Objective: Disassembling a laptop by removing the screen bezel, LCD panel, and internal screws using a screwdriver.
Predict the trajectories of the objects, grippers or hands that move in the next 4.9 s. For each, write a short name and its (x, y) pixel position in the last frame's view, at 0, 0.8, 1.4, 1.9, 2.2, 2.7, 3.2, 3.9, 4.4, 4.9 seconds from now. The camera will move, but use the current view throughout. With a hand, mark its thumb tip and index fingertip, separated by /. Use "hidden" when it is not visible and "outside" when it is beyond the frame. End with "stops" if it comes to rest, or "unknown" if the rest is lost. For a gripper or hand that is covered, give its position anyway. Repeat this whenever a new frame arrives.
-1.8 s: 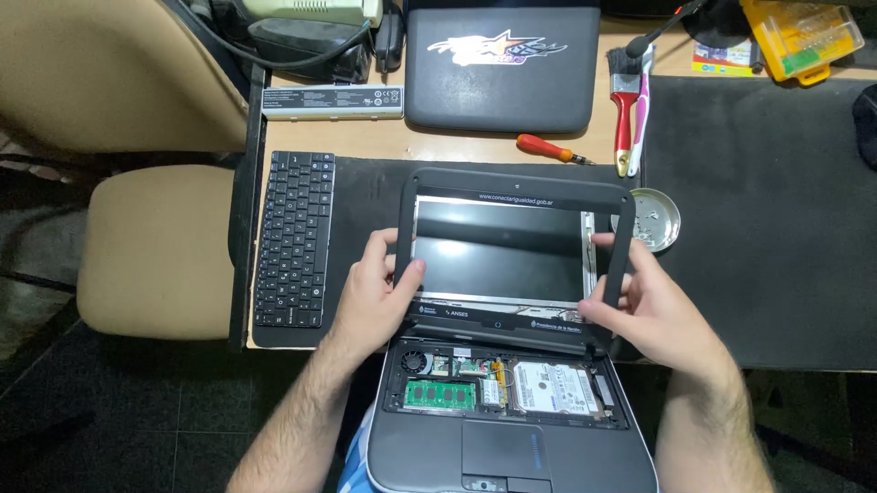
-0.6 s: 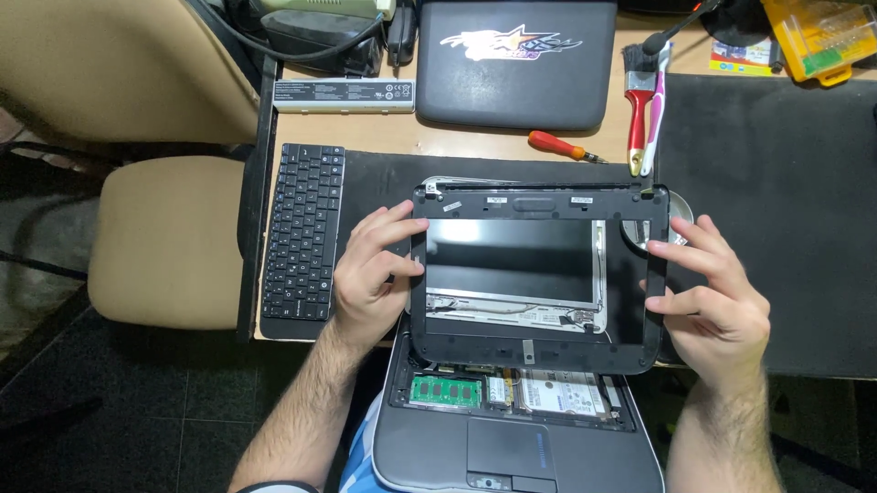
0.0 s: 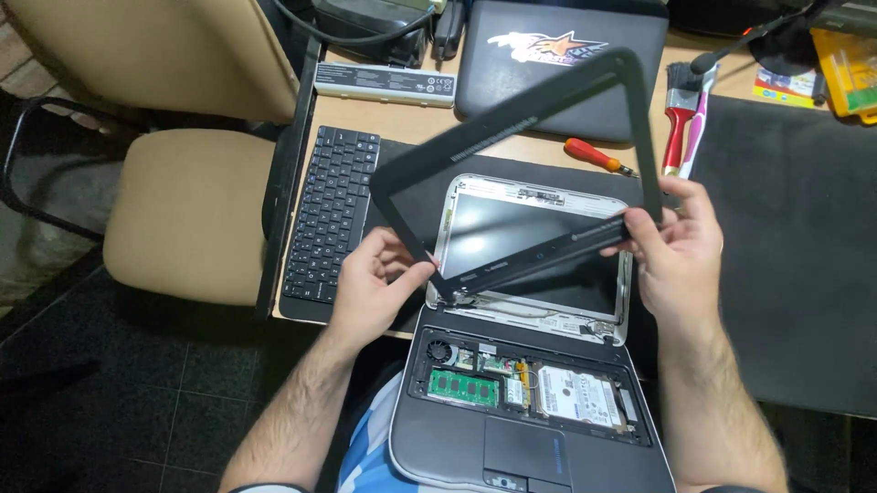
black screen bezel: (518, 175) (383, 194) (345, 207) (352, 206) (353, 199) (351, 198) (354, 202) (360, 199) stops
left hand: (431, 269)/(419, 248) (418, 323)/(388, 297) (392, 304)/(366, 287) (319, 298)/(340, 279) (325, 290)/(340, 273) (327, 292)/(345, 280) (355, 266)/(340, 231) (353, 294)/(368, 241) (342, 293)/(371, 276) (350, 283)/(368, 261)
right hand: (632, 210)/(654, 187) (571, 184)/(565, 156) (570, 187)/(563, 187) (568, 190)/(564, 192) (568, 191)/(563, 191) (565, 192)/(561, 190) (565, 193)/(561, 191) (565, 195)/(561, 193) (563, 196)/(559, 194) (577, 189)/(573, 185)

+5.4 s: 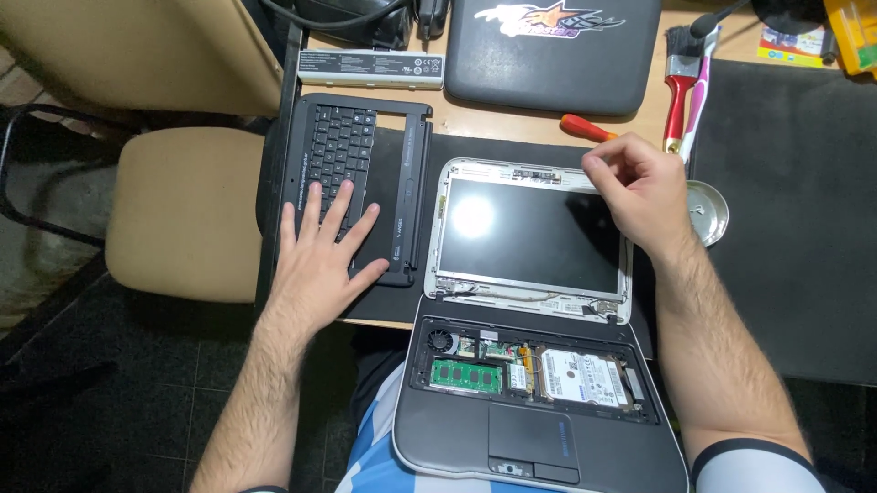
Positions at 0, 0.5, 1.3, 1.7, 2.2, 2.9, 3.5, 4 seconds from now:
red and orange screwdriver: (591, 131) (592, 134) (665, 144) (673, 167) (671, 171) (665, 179) (664, 183) (675, 182)
left hand: (387, 261)/(377, 209) (380, 252)/(367, 199) (486, 167)/(497, 145) (484, 171)/(484, 170) (489, 175)/(485, 168) (469, 177)/(467, 169) stops
right hand: (589, 158)/(587, 154) (604, 153)/(600, 136) (647, 153)/(664, 128) (657, 182)/(680, 136) (654, 181)/(674, 140) (669, 171)/(661, 143) (694, 160)/(669, 147) (674, 168)/(685, 155)

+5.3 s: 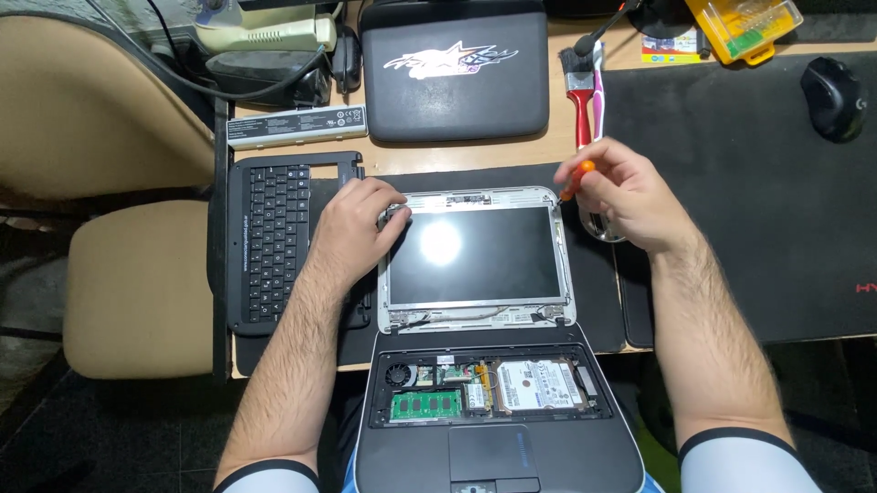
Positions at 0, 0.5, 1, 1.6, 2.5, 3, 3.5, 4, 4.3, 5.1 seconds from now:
red and orange screwdriver: (575, 182) (583, 166) (625, 157) (629, 151) (398, 177) (396, 178) (389, 183) (369, 203) (373, 198) (381, 190)
left hand: (405, 209)/(402, 202) (404, 210)/(403, 202) (405, 212)/(403, 203) (385, 215)/(400, 195) (391, 237)/(389, 201) (394, 238)/(389, 205) (395, 237)/(387, 205) (390, 237)/(388, 201) (397, 236)/(392, 193) (391, 235)/(383, 210)
right hand: (581, 171)/(571, 160) (582, 162)/(574, 146) (600, 172)/(607, 151) (613, 150)/(623, 158) (389, 189)/(390, 173) (384, 195)/(385, 176) (386, 196)/(383, 174) (361, 190)/(328, 178) (372, 184)/(349, 165) (374, 175)/(369, 165)

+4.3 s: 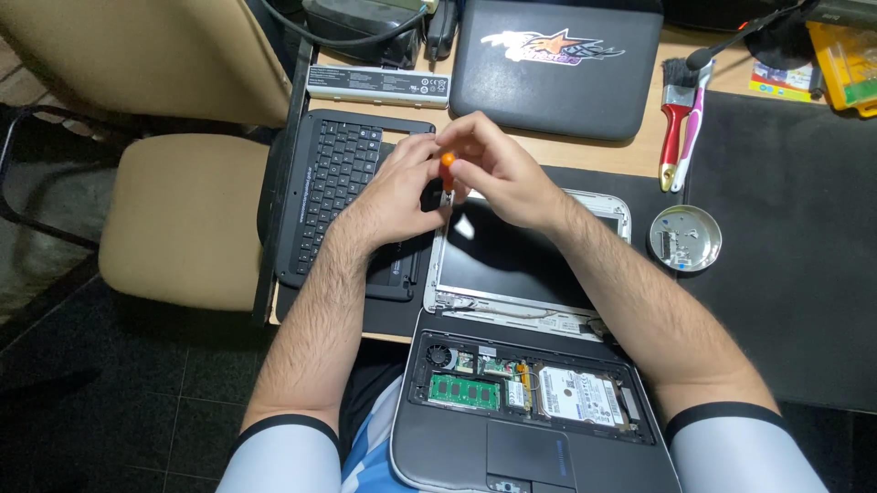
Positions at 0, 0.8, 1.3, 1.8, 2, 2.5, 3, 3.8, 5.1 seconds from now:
red and orange screwdriver: (448, 174) (458, 168) (458, 170) (452, 165) (458, 164) (461, 155) (701, 189) (784, 219) (674, 302)
left hand: (454, 217)/(457, 172) (448, 215)/(446, 188) (450, 216)/(447, 186) (450, 214)/(449, 183) (450, 216)/(443, 187) (449, 214)/(451, 180) (448, 211)/(456, 181) (458, 201)/(461, 180) (435, 280)/(437, 276)
right hand: (451, 160)/(432, 136) (456, 151)/(451, 140) (449, 156)/(451, 150) (459, 144)/(433, 140) (448, 162)/(448, 145) (465, 140)/(447, 131) (694, 178)/(712, 170) (769, 211)/(763, 218) (647, 304)/(707, 272)

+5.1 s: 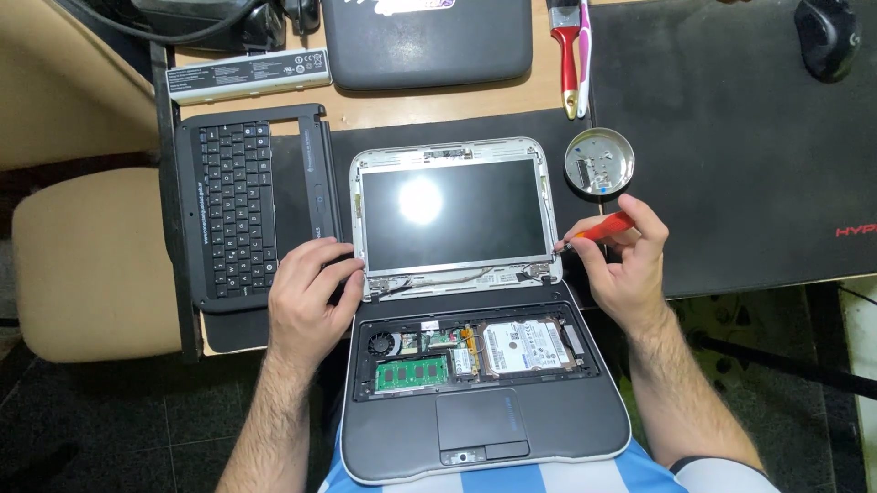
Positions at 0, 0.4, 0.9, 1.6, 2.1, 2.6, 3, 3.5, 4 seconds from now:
red and orange screwdriver: (598, 231) (592, 233) (583, 241) (590, 235) (590, 240) (582, 240) (580, 238) (579, 235) (584, 245)
right hand: (575, 240)/(621, 194) (567, 239)/(611, 200) (587, 236)/(586, 223) (624, 223)/(625, 211) (601, 236)/(610, 228) (607, 228)/(586, 234) (599, 231)/(583, 234) (600, 229)/(574, 214) (588, 253)/(609, 232)

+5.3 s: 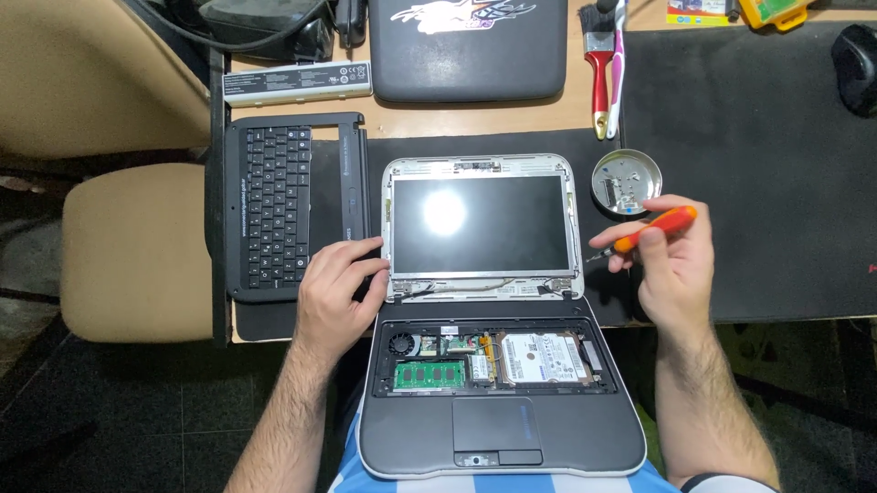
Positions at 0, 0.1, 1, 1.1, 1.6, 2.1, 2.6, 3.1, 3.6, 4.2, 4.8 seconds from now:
red and orange screwdriver: (647, 233) (666, 224) (590, 208) (517, 226) (381, 245) (382, 248) (363, 262) (358, 264) (362, 264) (368, 264) (368, 258)
left hand: (385, 268)/(388, 265) (384, 270)/(384, 264) (382, 271)/(382, 268) (383, 271)/(385, 268) (369, 280)/(379, 281) (368, 282)/(382, 284) (362, 280)/(379, 280) (363, 283)/(378, 284) stops
right hand: (653, 227)/(650, 203) (677, 210)/(676, 207) (561, 216)/(553, 217) (491, 238)/(492, 226) (386, 260)/(362, 224) (385, 263)/(364, 228) (359, 269)/(329, 267) (356, 258)/(338, 269) (357, 244)/(337, 267) (356, 268)/(347, 263) (360, 255)/(339, 250)

